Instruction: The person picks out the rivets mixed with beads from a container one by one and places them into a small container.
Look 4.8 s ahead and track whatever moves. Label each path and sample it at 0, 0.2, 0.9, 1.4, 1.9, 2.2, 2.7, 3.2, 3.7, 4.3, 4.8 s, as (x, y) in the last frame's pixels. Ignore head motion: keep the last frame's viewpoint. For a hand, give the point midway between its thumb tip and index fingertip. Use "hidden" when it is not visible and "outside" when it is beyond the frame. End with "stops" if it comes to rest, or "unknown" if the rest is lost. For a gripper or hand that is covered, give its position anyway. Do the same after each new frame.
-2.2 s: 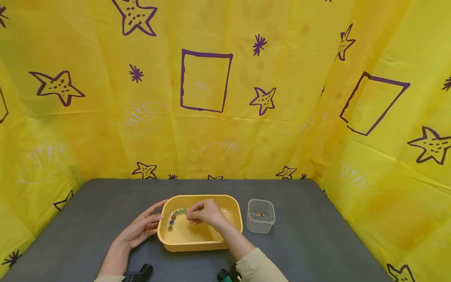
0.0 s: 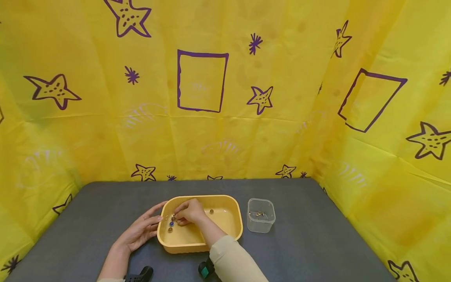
small metal rivet: hidden hidden hidden hidden (174, 218) (173, 218) (175, 213) (180, 209) (189, 205) (200, 199) (210, 196)
right hand: (170, 218) (170, 218) (168, 221) (168, 222) (168, 220) (169, 218) (170, 215) (176, 210) (184, 205) (196, 200) (206, 197)

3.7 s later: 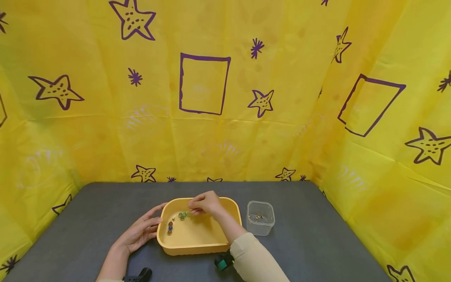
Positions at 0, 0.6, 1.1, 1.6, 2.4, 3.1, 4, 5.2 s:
small metal rivet: (189, 206) (200, 200) (210, 198) (221, 193) (245, 193) (256, 200) (257, 201) hidden
right hand: (184, 207) (196, 201) (206, 198) (218, 193) (242, 195) (255, 202) (255, 202) (238, 205)

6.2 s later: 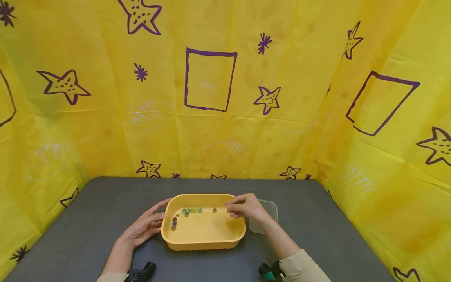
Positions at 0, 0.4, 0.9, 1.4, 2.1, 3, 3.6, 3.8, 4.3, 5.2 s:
right hand: (224, 209) (221, 208) (203, 211) (188, 213) (176, 209) (171, 214) (172, 216) (172, 217) (173, 220) (174, 216)

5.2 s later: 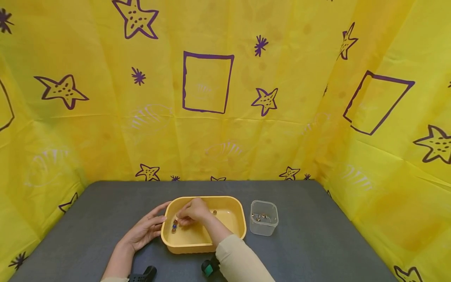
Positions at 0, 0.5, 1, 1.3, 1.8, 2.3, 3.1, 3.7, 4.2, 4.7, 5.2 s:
small metal rivet: (178, 217) (184, 208) (195, 203) (202, 200) (217, 199) (234, 197) (257, 198) (263, 203) (262, 203) hidden hidden
right hand: (173, 218) (179, 210) (190, 203) (197, 202) (213, 199) (231, 199) (254, 201) (260, 205) (259, 205) (257, 204) (249, 205)

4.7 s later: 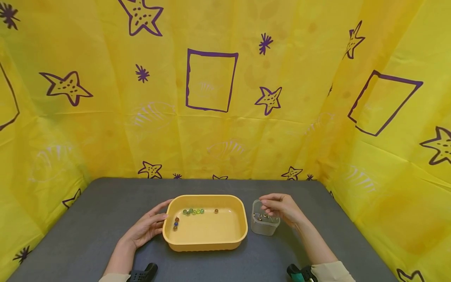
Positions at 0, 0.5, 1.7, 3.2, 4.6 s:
right hand: (259, 203) (251, 204) (210, 212) (172, 212) (171, 222)

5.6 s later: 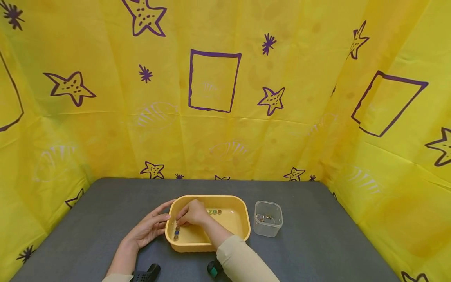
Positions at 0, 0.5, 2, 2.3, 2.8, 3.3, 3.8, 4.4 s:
small metal rivet: (177, 222) (177, 223) (204, 204) (210, 200) (226, 198) (243, 198) (259, 200) (267, 206)
right hand: (173, 224) (173, 224) (200, 205) (207, 202) (223, 200) (241, 200) (257, 202) (265, 209)

